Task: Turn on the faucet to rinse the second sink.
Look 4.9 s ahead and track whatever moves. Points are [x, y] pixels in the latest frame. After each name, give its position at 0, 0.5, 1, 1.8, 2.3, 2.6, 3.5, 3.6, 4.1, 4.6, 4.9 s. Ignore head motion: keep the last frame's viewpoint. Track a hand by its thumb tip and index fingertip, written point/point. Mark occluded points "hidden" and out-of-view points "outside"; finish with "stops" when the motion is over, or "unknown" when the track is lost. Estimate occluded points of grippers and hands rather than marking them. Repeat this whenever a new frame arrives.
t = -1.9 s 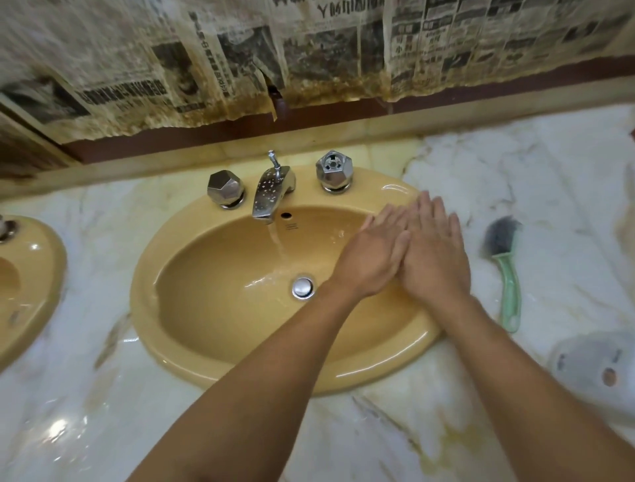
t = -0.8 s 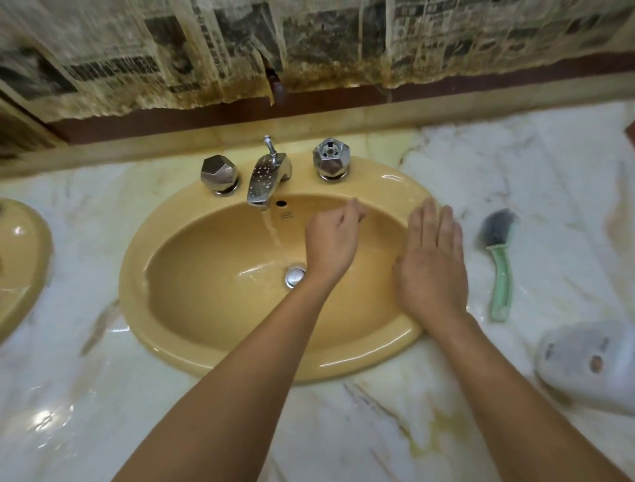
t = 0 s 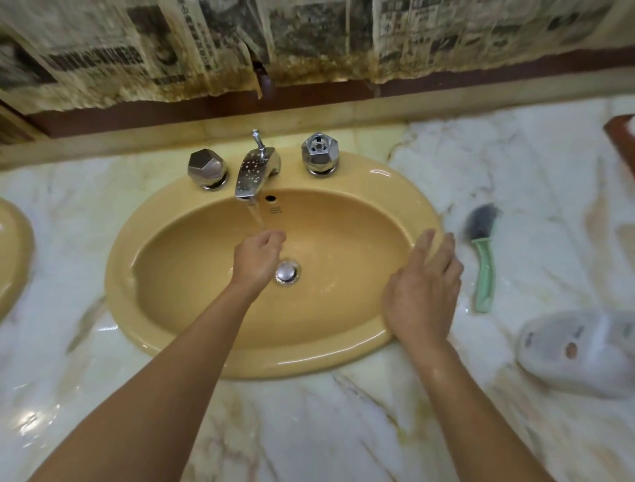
left hand: [280, 231]/[289, 237] [217, 243]/[196, 201] [190, 222]/[183, 185] [193, 218]/[183, 180] [193, 217]/[183, 181] [190, 183]/[196, 172] [180, 224]/[173, 195] [176, 222]/[160, 194] [185, 232]/[189, 199] [206, 220]/[183, 171] [204, 217]/[186, 170]
right hand: [404, 282]/[433, 242] [280, 239]/[268, 257] [257, 215]/[246, 210] [286, 164]/[275, 176] [244, 226]/[230, 217] [166, 148]/[149, 157] [248, 211]/[233, 210] [221, 209]/[202, 217] [259, 228]/[245, 223] [301, 119]/[302, 139] [294, 156]/[314, 120]

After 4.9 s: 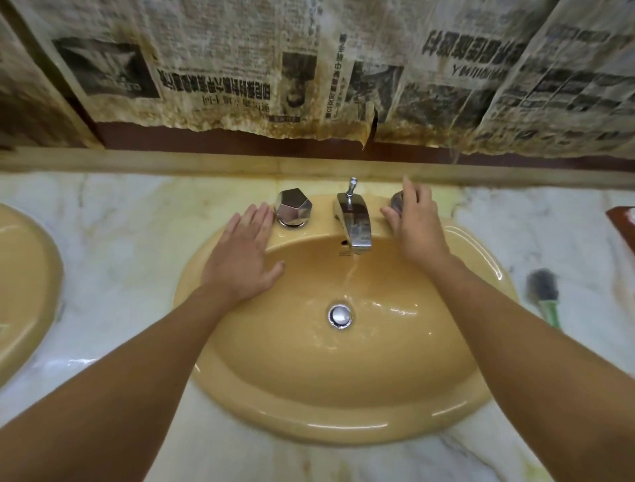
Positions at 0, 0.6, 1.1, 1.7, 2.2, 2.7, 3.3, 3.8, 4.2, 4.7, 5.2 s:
left hand: [284, 258]/[268, 206] [285, 247]/[269, 206] [284, 247]/[270, 206] [284, 248]/[270, 205] [281, 246]/[273, 205] [285, 243]/[270, 205] [285, 243]/[270, 209] [283, 260]/[271, 214] [260, 291]/[258, 239] [288, 362]/[273, 370] [289, 359]/[266, 358]
right hand: [385, 207]/[406, 177] [355, 265]/[344, 259] [380, 236]/[360, 236] [355, 249]/[326, 240] [266, 216]/[250, 229] [362, 255]/[347, 249] [423, 208]/[412, 214] [418, 252]/[398, 244] [363, 262]/[331, 265] [314, 352]/[315, 375] [371, 392]/[390, 414]

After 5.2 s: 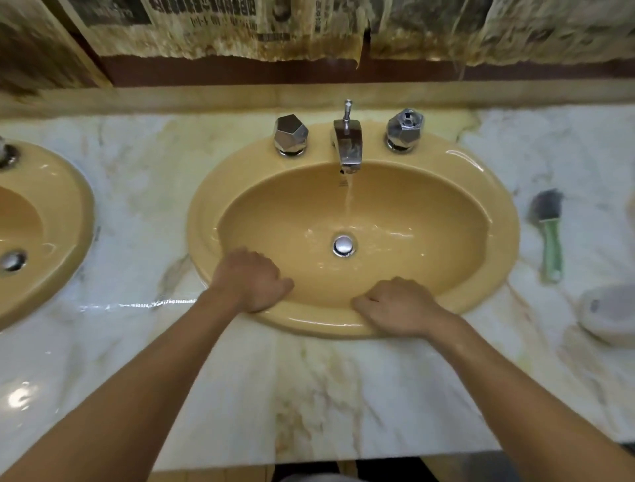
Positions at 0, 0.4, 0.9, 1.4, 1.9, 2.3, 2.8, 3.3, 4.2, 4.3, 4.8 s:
left hand: [290, 272]/[273, 275] [269, 243]/[243, 199] [265, 232]/[252, 193] [265, 234]/[252, 193] [310, 231]/[305, 220] [366, 174]/[367, 178] [265, 198]/[258, 153] [268, 197]/[264, 145] [265, 200]/[264, 148] [268, 199]/[265, 145] [306, 227]/[312, 233]
right hand: [363, 298]/[380, 317] [321, 186]/[298, 196] [350, 173]/[332, 164] [341, 185]/[327, 176] [397, 214]/[375, 204] [399, 184]/[384, 174] [334, 179]/[337, 200] [393, 135]/[395, 111] [385, 122]/[413, 117] [389, 134]/[422, 111] [396, 240]/[388, 243]

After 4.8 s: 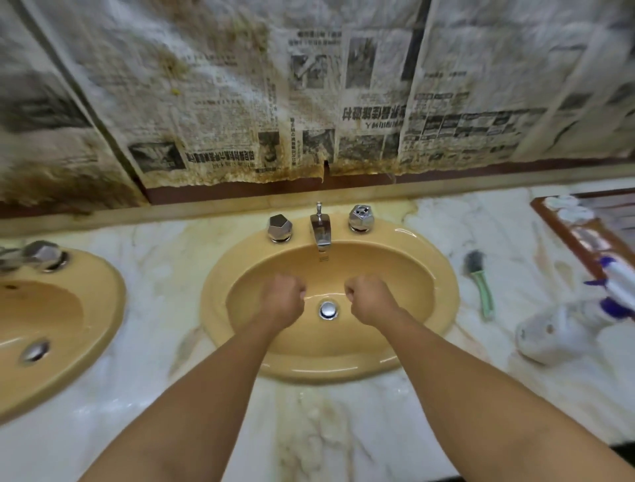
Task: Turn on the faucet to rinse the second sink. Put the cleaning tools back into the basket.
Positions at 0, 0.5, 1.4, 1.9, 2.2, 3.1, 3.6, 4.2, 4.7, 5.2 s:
green scrub brush: [480, 282] [480, 282] [480, 282] [480, 282] [480, 282] [480, 282] [477, 281] [467, 266] [472, 263] [470, 289]
white spray bottle with dark blue nozzle: [573, 326] [573, 326] [573, 326] [573, 326] [573, 326] [573, 326] [564, 317] [548, 282] [541, 275] [525, 282]
left hand: [295, 294]/[299, 298] [296, 321]/[306, 316] [301, 352]/[307, 307] [301, 353]/[308, 306] [311, 344]/[310, 329] [392, 337]/[399, 334] [492, 304]/[483, 294] [493, 293]/[477, 272] [492, 271]/[479, 263] [490, 302]/[486, 294]
right hand: [364, 297]/[356, 299] [357, 310]/[348, 311] [357, 352]/[345, 316] [353, 358]/[338, 308] [376, 351]/[367, 332] [490, 366]/[486, 346] [577, 301]/[600, 296] [567, 270]/[583, 267] [558, 278]/[580, 259] [544, 282]/[557, 264]

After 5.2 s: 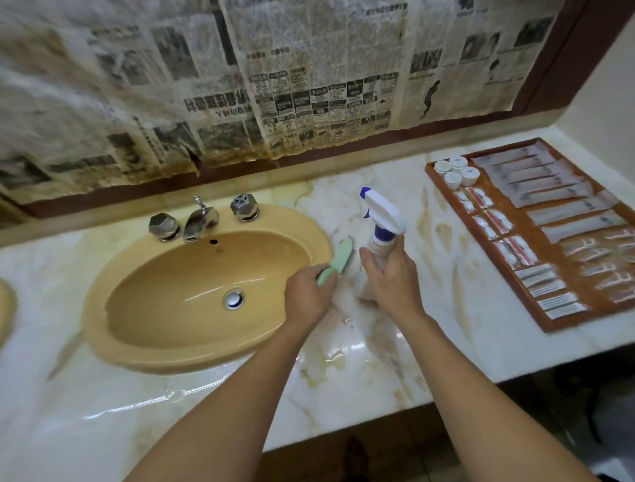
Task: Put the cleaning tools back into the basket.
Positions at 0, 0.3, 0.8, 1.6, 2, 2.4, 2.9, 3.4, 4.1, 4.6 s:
green scrub brush: [336, 263] [240, 290] outside outside outside outside outside outside outside outside
white spray bottle with dark blue nozzle: [378, 250] [292, 263] outside outside outside outside outside outside outside outside
left hand: [333, 275]/[335, 267] [239, 304]/[243, 290] outside outside outside outside outside outside outside outside
right hand: [366, 249]/[381, 230] [275, 265]/[290, 243] outside outside outside outside outside outside outside outside

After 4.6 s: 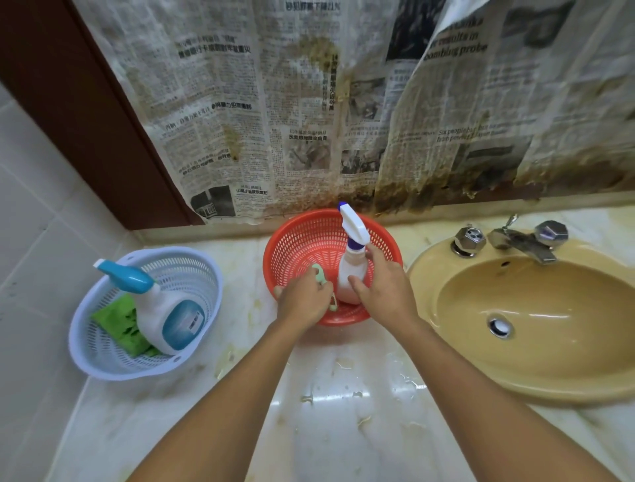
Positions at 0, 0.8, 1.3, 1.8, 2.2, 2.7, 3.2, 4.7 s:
green scrub brush: [322, 283] [324, 286] [313, 297] [326, 320] [320, 306] [306, 288] [312, 294] [314, 281]
left hand: [326, 277]/[317, 269] [330, 297]/[331, 284] [304, 295]/[284, 264] [317, 290]/[308, 290] [320, 294]/[318, 298] [285, 283]/[278, 250] [286, 289]/[273, 255] [308, 291]/[272, 261]
right hand: [352, 277]/[369, 243] [348, 275]/[366, 257] [374, 293]/[383, 272] [366, 291]/[384, 262] [322, 308]/[321, 300] [313, 296]/[314, 300] [321, 293]/[322, 297] [363, 279]/[381, 251]

